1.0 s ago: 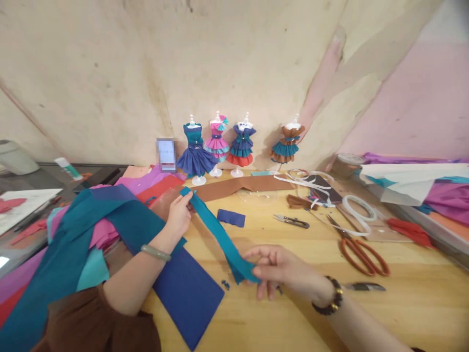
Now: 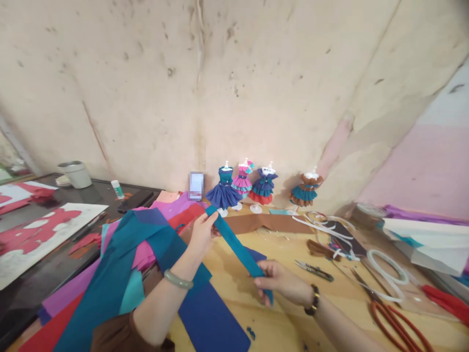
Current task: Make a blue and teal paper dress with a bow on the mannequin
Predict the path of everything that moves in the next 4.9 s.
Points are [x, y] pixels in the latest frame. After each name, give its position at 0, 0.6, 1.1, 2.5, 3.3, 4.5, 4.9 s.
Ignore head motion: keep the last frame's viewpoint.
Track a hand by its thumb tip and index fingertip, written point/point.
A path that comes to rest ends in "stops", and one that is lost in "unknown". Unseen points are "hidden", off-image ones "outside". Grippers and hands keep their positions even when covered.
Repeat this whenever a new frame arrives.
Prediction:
teal paper strip: [238, 249] [274, 270] [273, 277] [251, 272] [257, 263] [265, 260] [257, 268]
left hand: [222, 212]/[220, 216] [238, 244]/[231, 242] [238, 255]/[232, 250] [238, 264]/[234, 256] [248, 242]/[243, 249] [248, 230]/[242, 234] [254, 233]/[248, 242]
right hand: [253, 283]/[257, 283] [305, 292]/[316, 301] [318, 296]/[333, 311] [243, 261]/[238, 259] [249, 248]/[244, 245] [311, 267]/[302, 264] [332, 287]/[317, 276]

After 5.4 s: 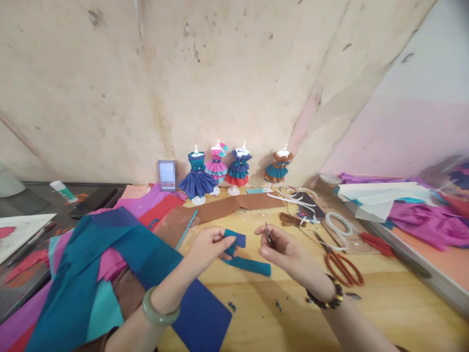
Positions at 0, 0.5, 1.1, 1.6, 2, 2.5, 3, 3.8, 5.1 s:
small black thread snips: [268, 236] [250, 241] [253, 236] [256, 231] [262, 229] [260, 231] [259, 234] [254, 241] [275, 237]
left hand: [240, 238]/[236, 244] [240, 250]/[241, 251] [246, 246]/[242, 255] [246, 246]/[234, 248] [247, 250]/[233, 247] [245, 251]/[238, 231] [246, 246]/[245, 239] [242, 237]/[236, 241] [234, 234]/[226, 220]
right hand: [258, 242]/[255, 238] [236, 247]/[237, 251] [238, 237]/[246, 246] [243, 233]/[248, 240] [244, 234]/[247, 241] [244, 234]/[249, 242] [245, 233]/[245, 245] [249, 241]/[252, 254] [269, 238]/[270, 233]

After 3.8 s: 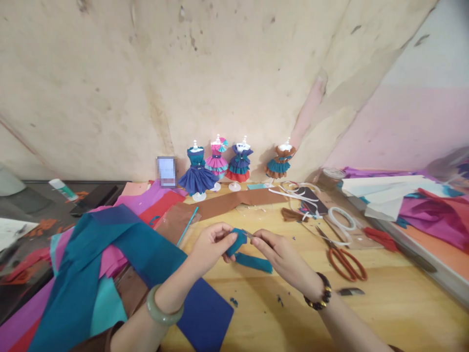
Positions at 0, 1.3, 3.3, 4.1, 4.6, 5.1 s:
teal paper strip: [239, 255] [235, 256] [260, 258] [267, 261] [293, 276] [293, 276]
small black thread snips: [255, 238] [276, 233] [283, 235] stops
mannequin in teal bodice and blue skirt: [197, 172] [197, 172] [194, 174] [191, 189] [238, 261] [240, 234]
left hand: [243, 234]/[237, 237] [235, 231]/[227, 217] [200, 173]/[191, 166] [195, 180]/[190, 177] unknown
right hand: [250, 237]/[253, 250] [270, 234]/[272, 228] [273, 263]/[267, 262] [272, 264]/[264, 268] [265, 333]/[255, 327] unknown

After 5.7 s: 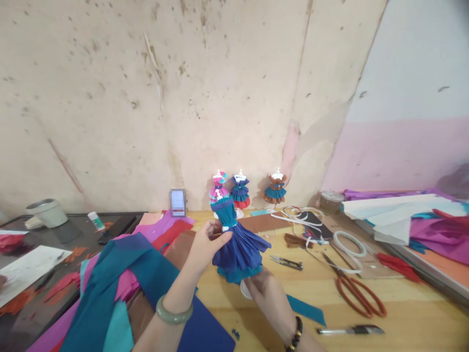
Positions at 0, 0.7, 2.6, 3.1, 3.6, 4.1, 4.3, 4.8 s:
mannequin in teal bodice and blue skirt: [234, 242] [225, 238] [211, 230] stops
white tape roll: [350, 243] [350, 243] [350, 243] [350, 243] [347, 241] [347, 252] [326, 234] [279, 230]
left hand: [232, 233]/[224, 227] [220, 230]/[218, 224] [212, 227]/[206, 221] [212, 227]/[206, 221] [212, 228]/[205, 220] [213, 227]/[203, 213] [209, 223]/[193, 205] [266, 263]/[274, 265]
right hand: [244, 273]/[244, 289] [237, 285]/[235, 268] [319, 256]/[316, 256] [314, 256]/[315, 261] [345, 247]/[344, 242] [347, 246]/[344, 244] [329, 236]/[328, 235] [273, 244]/[273, 246]

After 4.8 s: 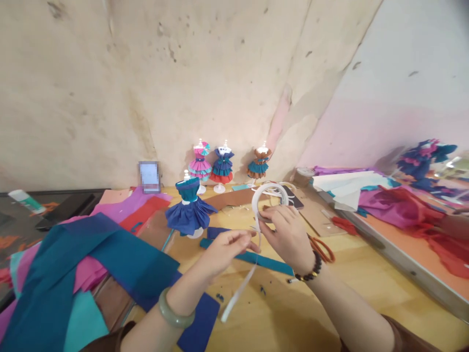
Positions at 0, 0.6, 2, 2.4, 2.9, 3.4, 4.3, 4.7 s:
white tape roll: [270, 203] [271, 206] [246, 241] [256, 238] [264, 248] [249, 252] [223, 232] [223, 232]
left hand: [253, 236]/[259, 237] [265, 254]/[261, 246] [204, 239]/[209, 249] [207, 231]/[209, 238] [210, 236]/[212, 245] [219, 242]/[221, 250] [223, 245]/[225, 254] [215, 247]/[219, 256]
right hand: [260, 217]/[260, 219] [262, 222]/[259, 221] [244, 249]/[232, 239] [259, 256]/[246, 241] [272, 256]/[273, 271] [253, 256]/[255, 256] [238, 255]/[240, 264] [229, 253]/[227, 244]

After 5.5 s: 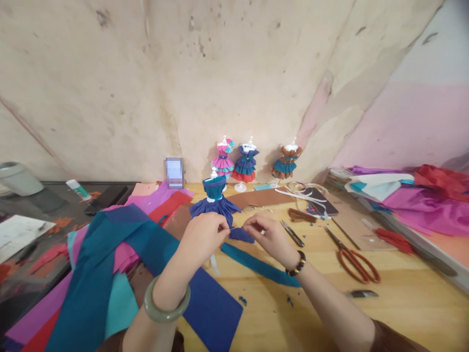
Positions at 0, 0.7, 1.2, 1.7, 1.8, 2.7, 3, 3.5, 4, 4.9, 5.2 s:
left hand: [225, 229]/[228, 237] [217, 209]/[211, 220] [212, 203]/[209, 212] [212, 203]/[210, 211] [212, 203]/[210, 212] [213, 203]/[210, 211] [212, 201]/[209, 209] [212, 201]/[209, 208] [212, 201]/[210, 208] [213, 203]/[210, 211] [215, 204]/[211, 211]
right hand: [244, 226]/[245, 231] [230, 209]/[233, 213] [224, 201]/[227, 204] [225, 200]/[227, 203] [225, 201]/[227, 204] [226, 199]/[227, 202] [226, 198]/[227, 202] [226, 199]/[227, 202] [228, 197]/[227, 201] [228, 199]/[225, 204] [229, 200]/[228, 207]

